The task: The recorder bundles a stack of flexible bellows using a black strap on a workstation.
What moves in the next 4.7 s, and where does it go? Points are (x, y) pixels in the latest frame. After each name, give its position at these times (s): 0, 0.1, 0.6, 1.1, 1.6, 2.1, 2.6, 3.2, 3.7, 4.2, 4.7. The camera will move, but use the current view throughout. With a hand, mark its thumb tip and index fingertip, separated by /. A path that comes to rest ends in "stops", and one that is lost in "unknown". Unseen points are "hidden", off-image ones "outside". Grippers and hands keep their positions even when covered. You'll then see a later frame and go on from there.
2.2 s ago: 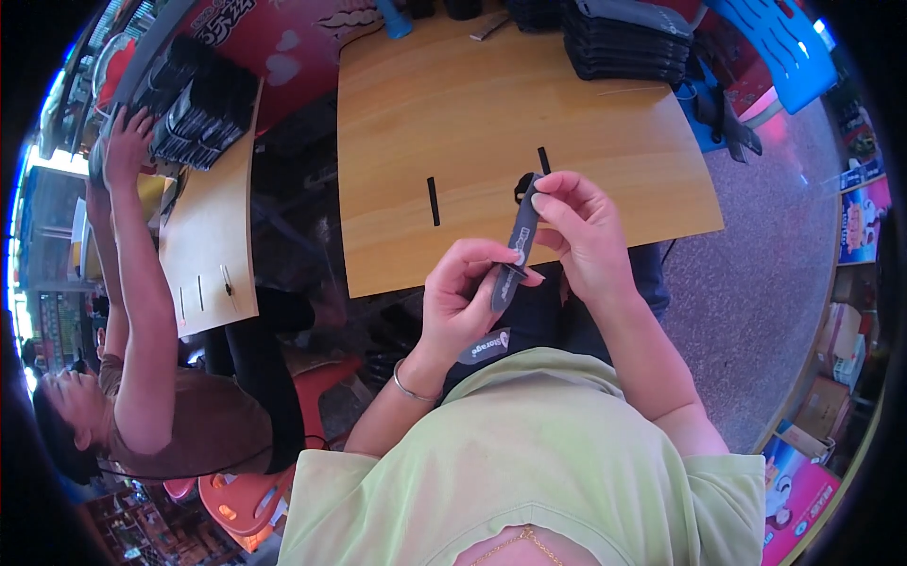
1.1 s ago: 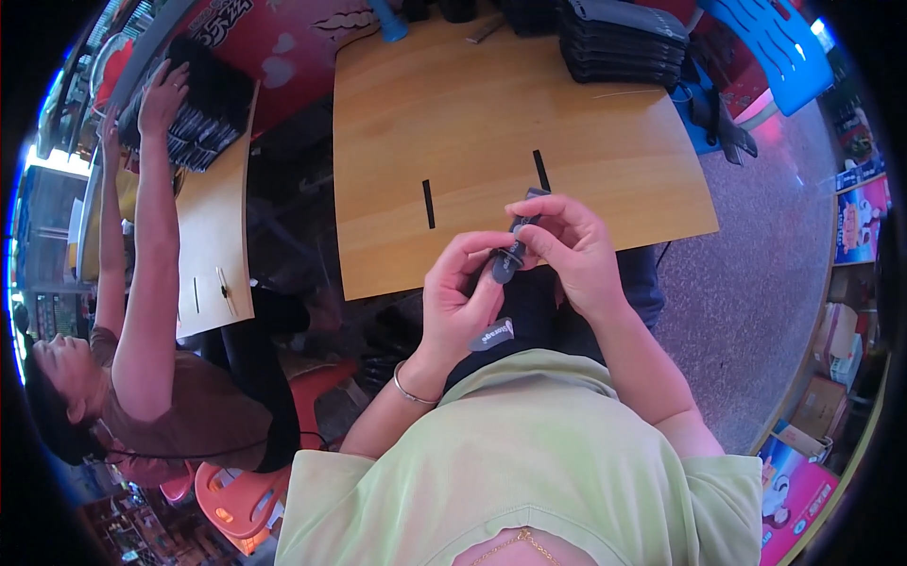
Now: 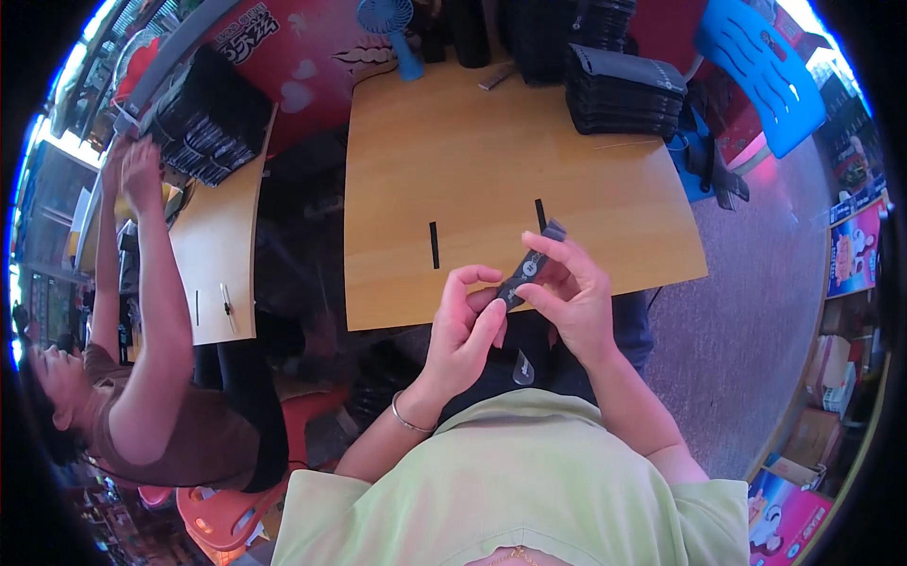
black strap with buckle: (519, 280) (519, 280) (523, 281) (513, 285) (515, 294) (527, 298) (479, 241) (480, 240) (480, 230) stops
left hand: (501, 299)/(497, 273) (504, 299)/(498, 273) (503, 296)/(514, 282) (496, 288)/(505, 287) (503, 302)/(519, 305) (455, 335)/(471, 333) (411, 257)/(416, 244) (447, 281)/(422, 238) (450, 262)/(414, 224) stops
right hand: (522, 289)/(529, 234) (523, 289)/(531, 235) (537, 273)/(539, 236) (538, 262)/(530, 241) (542, 264)/(536, 238) (657, 219)/(665, 182) (607, 220)/(609, 217) (589, 239)/(588, 225) (590, 236)/(590, 224) (596, 238)/(588, 217) (588, 246)/(581, 215)

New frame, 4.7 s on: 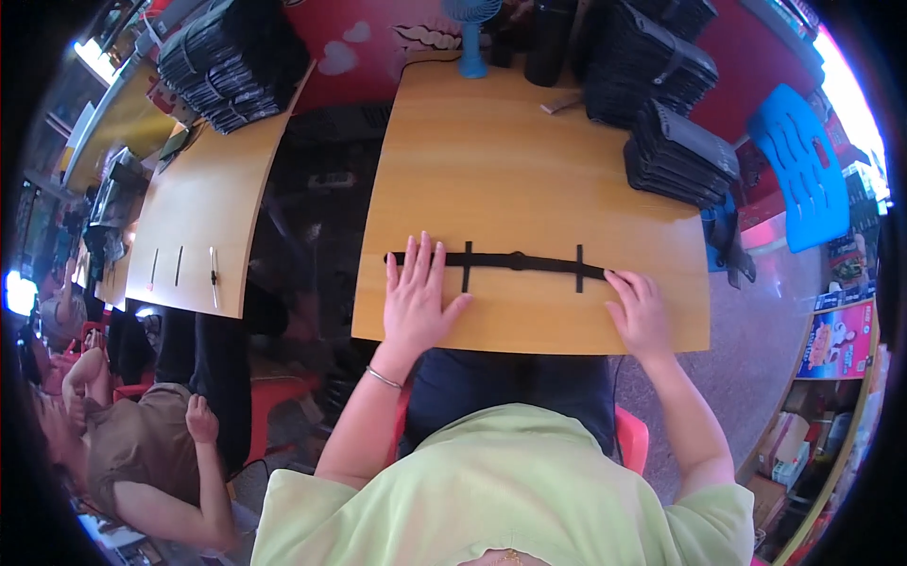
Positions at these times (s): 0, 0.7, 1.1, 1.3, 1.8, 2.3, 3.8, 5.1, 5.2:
left hand: (472, 292)/(440, 241) (454, 286)/(430, 243) (472, 290)/(460, 242) (489, 299)/(479, 250) (488, 287)/(480, 243) (490, 286)/(482, 244) (478, 293)/(478, 261) (441, 289)/(431, 250) (442, 284)/(433, 245)
right hand: (614, 302)/(616, 271) (606, 307)/(615, 280) (612, 300)/(619, 272) (613, 303)/(621, 276) (621, 395)/(617, 384) (630, 397)/(629, 398) (570, 232)/(572, 204) (615, 272)/(619, 264) (614, 272)/(620, 261)

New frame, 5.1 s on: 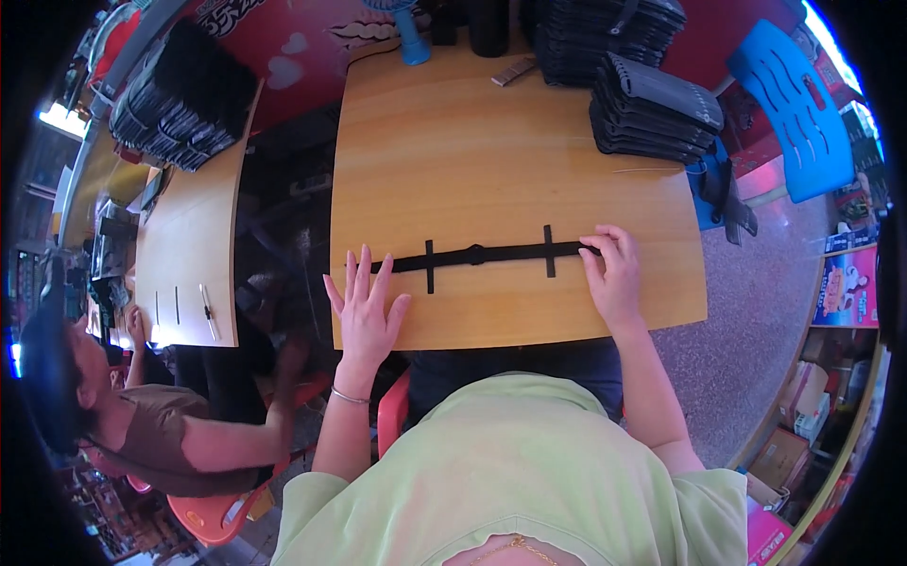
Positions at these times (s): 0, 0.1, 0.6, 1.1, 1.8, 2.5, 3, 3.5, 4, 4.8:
black strap with buckle: (475, 255) (476, 255) (477, 255) (477, 257) (477, 257) (477, 257) (447, 255) (469, 260) (472, 249) (475, 252)
thin wooden skewer: (646, 170) (646, 170) (646, 170) (646, 170) (646, 170) (646, 170) (646, 170) (646, 170) (646, 170) (681, 174)
left hand: (408, 292)/(392, 256) (408, 288)/(392, 251) (441, 289)/(430, 248) (424, 268)/(448, 256) outside/(479, 551) (522, 238)/(516, 236) (531, 247)/(526, 225) (532, 259)/(548, 241) (532, 270)/(543, 242) (558, 294)/(563, 249)
right hand: (589, 249)/(593, 239) (588, 249)/(592, 237) (584, 255)/(591, 226) (598, 252)/(621, 218) (610, 244)/(626, 216) (607, 226)/(613, 205) (547, 217)/(547, 195) (554, 228)/(567, 190) (570, 236)/(573, 211) (643, 184)/(641, 170)

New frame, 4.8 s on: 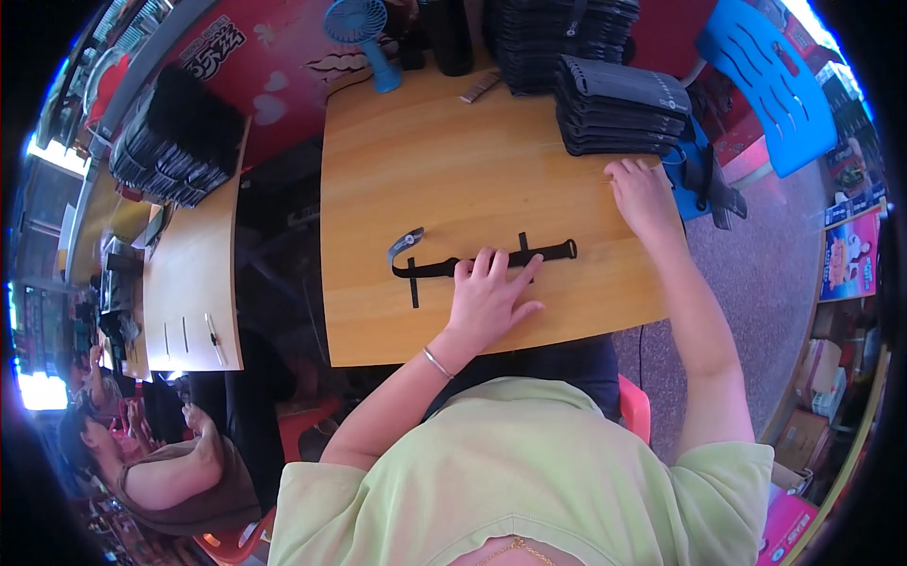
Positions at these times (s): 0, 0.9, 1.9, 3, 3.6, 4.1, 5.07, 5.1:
thin wooden skewer: (655, 166) (590, 299) (570, 275) (572, 266) (571, 272) stops
small brown flat bar: (480, 88) (480, 88) (480, 88) (480, 88) (480, 88) (480, 88) (506, 185) (519, 198)
left hand: (542, 299)/(542, 255) (545, 297)/(542, 253) (541, 297)/(540, 250) (372, 259)/(363, 241) (360, 268)/(355, 254) (365, 270)/(358, 254) stops
right hand: (619, 181)/(616, 168) (588, 273)/(592, 261) (570, 252)/(591, 231) (571, 250)/(589, 231) (568, 252)/(586, 232) (548, 191)/(552, 165) (517, 187)/(520, 168) (527, 202)/(530, 183)

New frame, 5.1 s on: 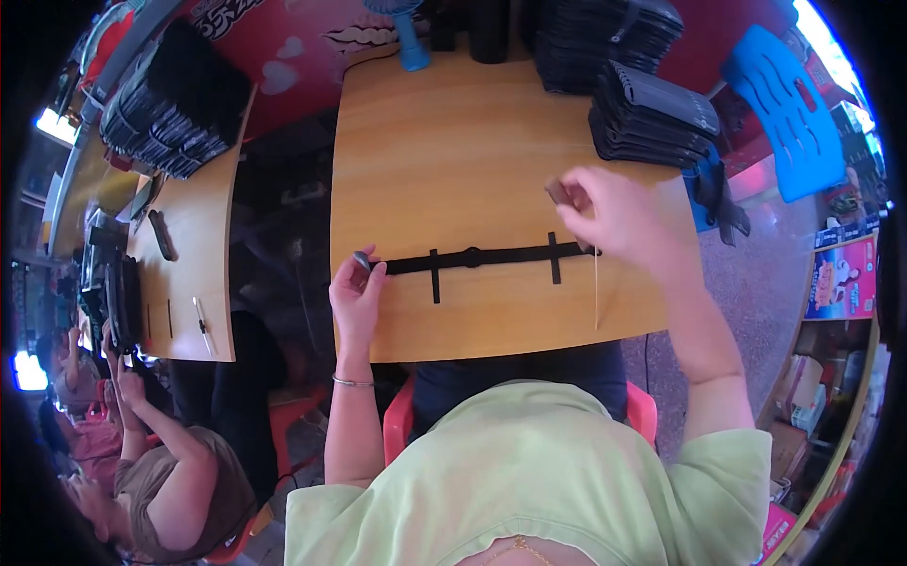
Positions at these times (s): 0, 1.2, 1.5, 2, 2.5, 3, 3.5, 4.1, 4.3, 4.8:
small brown flat bar: (560, 195) (396, 263) (405, 289) stops
loose stack of dark gray bellows: (653, 115) (653, 115) (653, 115) (653, 115) (653, 115) (653, 115) (656, 118) (650, 121) (653, 126) (667, 127)
left hand: (385, 261)/(377, 243) (385, 258)/(379, 242) (390, 260)/(375, 239) (370, 256)/(363, 240) (547, 113)/(544, 99) (610, 55)/(577, 96) (622, 53)/(588, 93) (609, 74)/(584, 104) (615, 78)/(598, 110) (604, 71)/(608, 96)
right hand: (568, 201)/(571, 182) (403, 268)/(411, 240) (414, 275)/(410, 252) (490, 277)/(479, 263) (727, 168)/(722, 163) (729, 101)/(713, 102) (712, 100)/(685, 111) (708, 106)/(675, 121) (708, 112)/(678, 125) (736, 130)/(709, 128)

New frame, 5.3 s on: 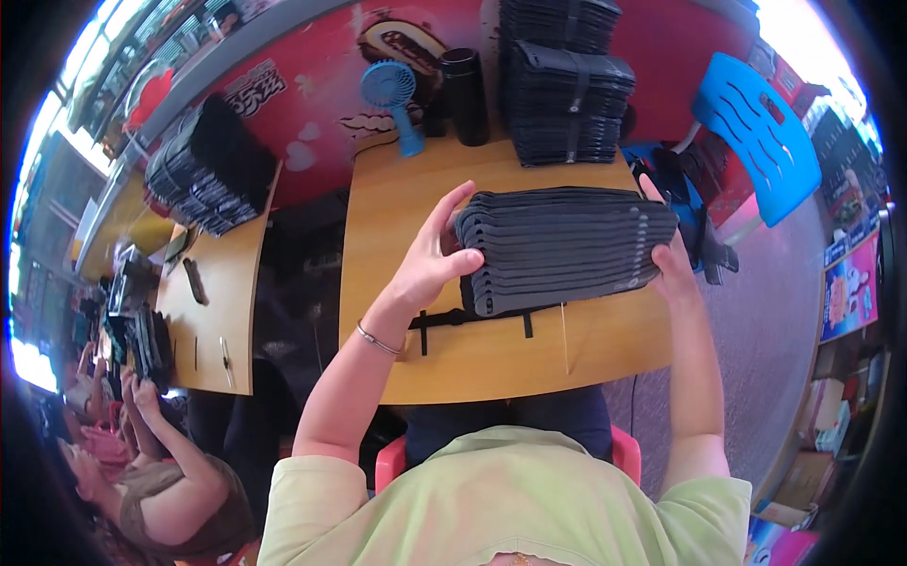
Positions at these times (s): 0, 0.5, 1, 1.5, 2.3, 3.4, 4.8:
loose stack of dark gray bellows: (564, 250) (533, 276) (492, 299) (494, 318) (485, 314) (475, 313) (472, 314)
left hand: (488, 250)/(477, 182) (439, 306)/(430, 178) (471, 201)/(486, 212) (507, 229)/(511, 235) (495, 223)/(506, 226) (414, 255)/(425, 230) (435, 234)/(452, 220)
right hand: (665, 248)/(644, 179) (640, 308)/(632, 203) (566, 363)/(543, 340) (529, 374)/(506, 377) (523, 366)/(504, 371) (521, 219)/(509, 202) (474, 238)/(482, 226)

